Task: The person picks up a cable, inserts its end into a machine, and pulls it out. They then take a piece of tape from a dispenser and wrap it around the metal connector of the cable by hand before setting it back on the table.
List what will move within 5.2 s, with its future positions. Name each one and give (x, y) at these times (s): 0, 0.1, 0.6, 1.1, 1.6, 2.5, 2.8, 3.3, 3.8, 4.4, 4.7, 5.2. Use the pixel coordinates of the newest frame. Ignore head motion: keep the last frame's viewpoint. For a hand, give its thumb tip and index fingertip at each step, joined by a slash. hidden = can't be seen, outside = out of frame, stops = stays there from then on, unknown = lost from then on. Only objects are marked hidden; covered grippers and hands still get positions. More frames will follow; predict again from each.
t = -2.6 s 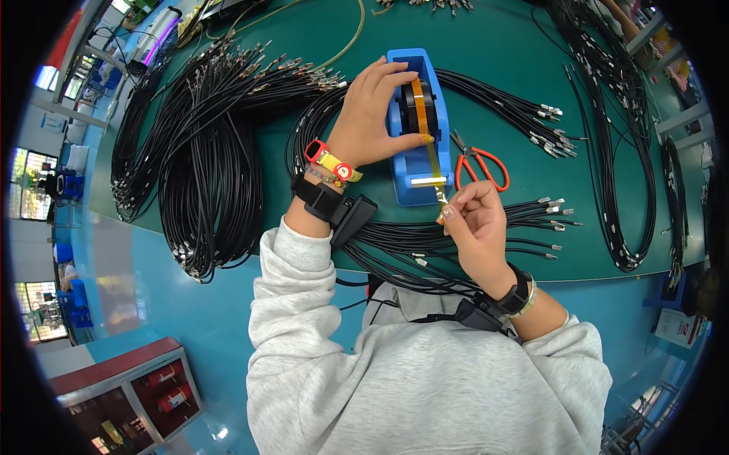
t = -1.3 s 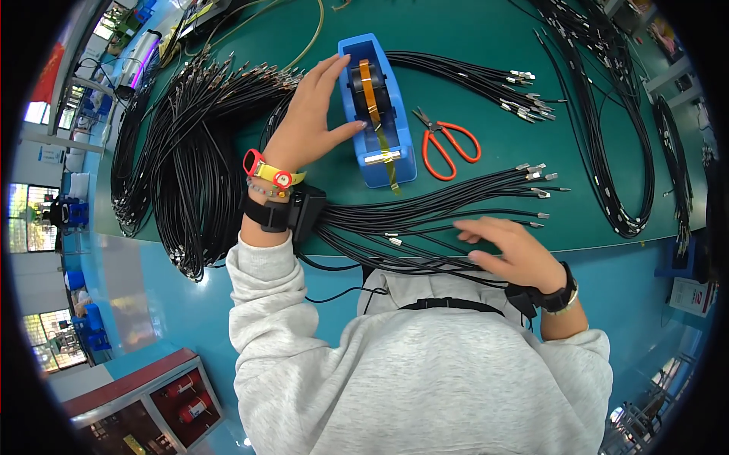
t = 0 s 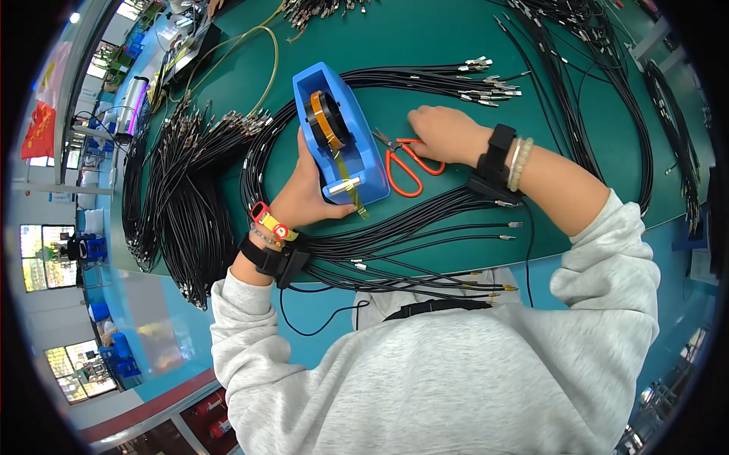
blue tape dispenser: (339, 134) (341, 134) (338, 146) (343, 153) (410, 119) (436, 109) stops
red-handled scissors: (406, 160) (408, 160) (550, 132) (546, 139) stops
black cable with metal connector: (473, 237) (473, 237) (473, 237) (473, 237) (473, 237) (473, 237) (489, 243) (442, 210) (442, 194) stops
strip of amber tape: (359, 205) (359, 205) (359, 205) (359, 205) (359, 205) (359, 205) (359, 205) (359, 205) (454, 170) stops
curved bundle of black cables: (253, 171) (253, 171) (253, 171) (256, 191) (254, 165) (256, 173) stops
left hand: (355, 208)/(311, 116) (355, 208)/(312, 119) (318, 176)/(306, 132) (344, 179)/(325, 136) (400, 138)/(388, 92) (400, 272)/(418, 255) (459, 232)/(470, 212) (427, 196)/(425, 188) (446, 197)/(439, 192) (444, 199)/(446, 186) stops
right hand: (419, 142)/(427, 131) (422, 147)/(429, 139) (564, 128)/(562, 117) (454, 92)/(435, 61) (476, 81)/(470, 60) (503, 229)/(512, 229) (497, 226)/(502, 224) (463, 157)/(460, 171) (460, 171)/(460, 178) (462, 182)/(462, 183) stops

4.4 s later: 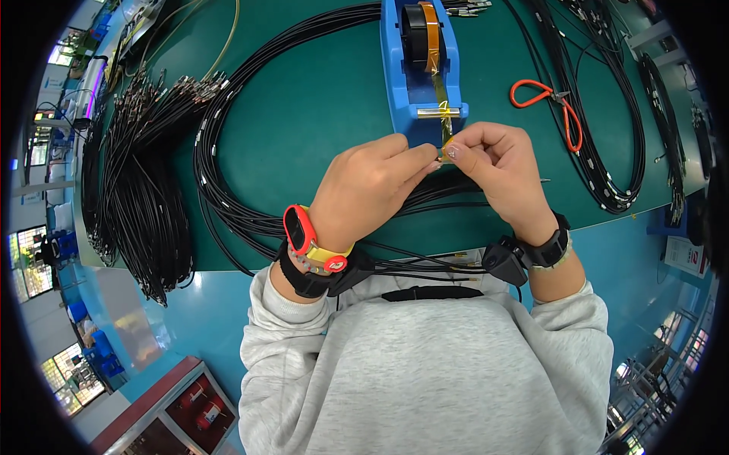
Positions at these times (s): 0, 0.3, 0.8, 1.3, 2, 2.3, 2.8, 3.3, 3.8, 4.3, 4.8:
black cable with metal connector: (440, 160) (438, 161) (439, 160) (441, 161) (442, 159) (442, 157) (442, 165) (444, 171) (441, 173) (436, 181) (446, 172)
strip of amber tape: (447, 136) (445, 137) (446, 136) (445, 143) (446, 146) (444, 146) (442, 154) (441, 158) (439, 166) (435, 174) (452, 153)
left hand: (425, 167)/(428, 153) (425, 166)/(428, 152) (429, 166)/(429, 151) (432, 168)/(429, 156) (431, 164)/(427, 177) (430, 165)/(427, 173) (428, 170)/(429, 171) (431, 181)/(429, 182) (419, 188)/(418, 179) (415, 203)/(415, 203) (429, 175)/(426, 173)
right hand: (446, 149)/(446, 150) (446, 150)/(446, 152) (445, 150)/(445, 152) (455, 163)/(461, 166) (457, 187)/(467, 168) (466, 156)/(471, 159) (454, 175)/(462, 167) (448, 186)/(463, 177) (442, 200)/(452, 190) (441, 193)/(442, 204) (454, 155)/(449, 167)

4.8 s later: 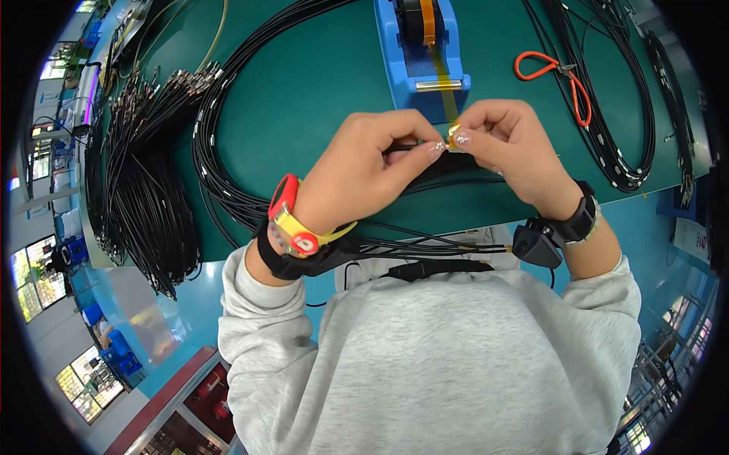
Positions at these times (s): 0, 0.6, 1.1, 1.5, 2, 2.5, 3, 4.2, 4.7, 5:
black cable with metal connector: (445, 146) (456, 137) (453, 134) (454, 133) (456, 133) (455, 134) (454, 134) (452, 139) (439, 156) (439, 163)
strip of amber tape: (453, 127) (466, 110) (461, 111) (461, 111) (463, 113) (461, 112) (460, 113) (456, 128) (444, 146) (444, 151)
left hand: (432, 151)/(429, 149) (446, 137)/(443, 139) stops
right hand: (456, 130)/(452, 142) (470, 114)/(465, 122) (465, 122)/(464, 128) (465, 122)/(465, 126) (468, 116)/(466, 125) (465, 117)/(467, 128) (462, 122)/(464, 130) (467, 149)/(476, 147) (468, 145)/(477, 152) (458, 152)/(477, 156)

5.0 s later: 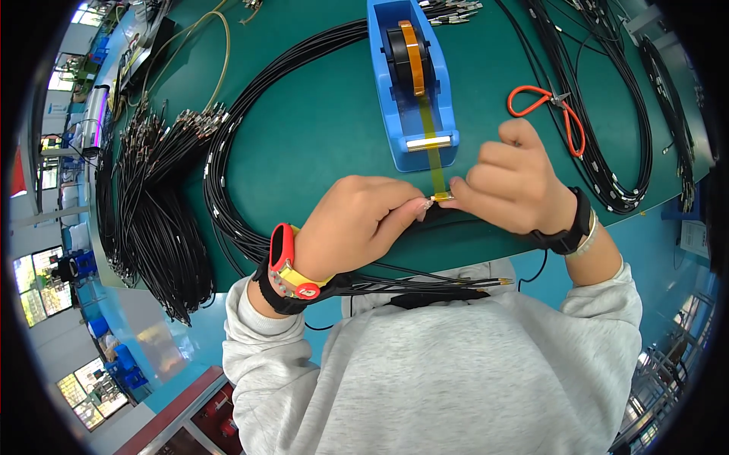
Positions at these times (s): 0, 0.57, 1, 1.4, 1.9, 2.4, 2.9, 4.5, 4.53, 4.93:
black cable with metal connector: (435, 198) (433, 205) (433, 197) (390, 179) (405, 157) (422, 158) (432, 197) (404, 194) (406, 192) (408, 171)
strip of amber tape: (440, 187) (439, 195) (440, 184) (396, 168) (409, 148) (429, 151) (436, 189) (441, 176) (442, 173) (444, 160)
left hand: (424, 199)/(418, 211) (425, 216)/(416, 209) (415, 204)/(407, 197) (385, 182)/(378, 217) (399, 165)/(396, 175) (408, 170)/(404, 158) (407, 204)/(415, 184) (407, 99)/(416, 50) (413, 83)/(424, 33) (426, 60)/(419, 27)
right hand: (454, 186)/(471, 189) (460, 197)/(474, 206) (457, 187)/(473, 195) (402, 194)/(423, 185) (422, 161)/(437, 160) (457, 156)/(455, 156) (464, 185)/(460, 189) (456, 177)/(456, 186) (457, 176)/(458, 185) (459, 163)/(454, 164)

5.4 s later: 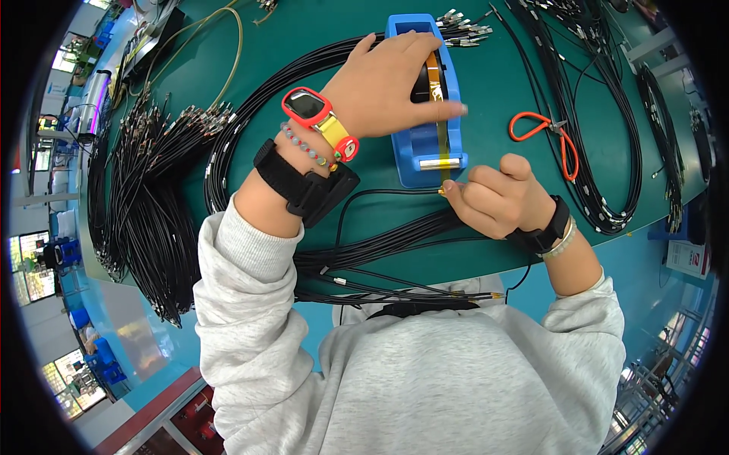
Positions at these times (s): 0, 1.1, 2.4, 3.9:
black cable with metal connector: (410, 191) (420, 193) (470, 203) (441, 202)
strip of amber tape: (445, 183) (457, 194) (483, 203) (447, 202)
left hand: (454, 108)/(433, 44) (438, 122)/(432, 49) (464, 210)/(466, 213) (435, 212)/(437, 210)
right hand: (456, 185)/(455, 188) (464, 197)/(470, 191) (494, 213)/(491, 221) (460, 206)/(464, 212)

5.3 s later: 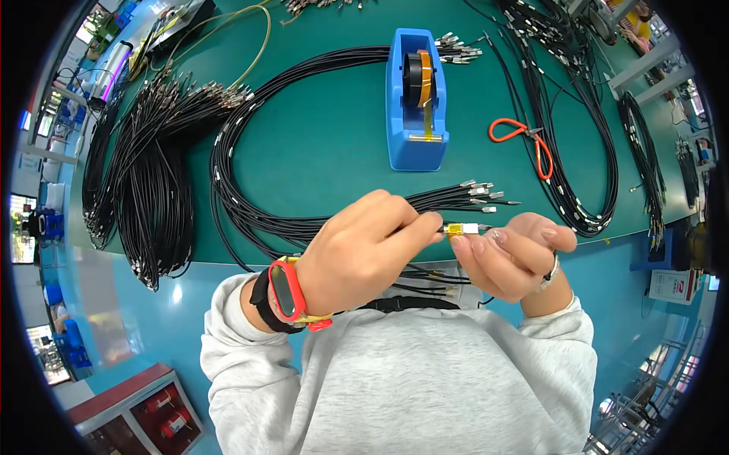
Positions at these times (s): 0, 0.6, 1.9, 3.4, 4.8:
black cable with metal connector: (444, 230) (445, 239) (448, 232) (444, 244) (425, 300)
strip of amber tape: (454, 230) (457, 241) (457, 229) (446, 245) hidden
left hand: (423, 238)/(434, 218) (434, 247)/(444, 225) (443, 233)/(441, 231) (415, 251)/(433, 244) (393, 303)/(405, 287)
right hand: (465, 235)/(457, 244) (469, 244)/(461, 262) (461, 238)/(458, 221) (448, 246)/(449, 244) (452, 309)/(451, 310)

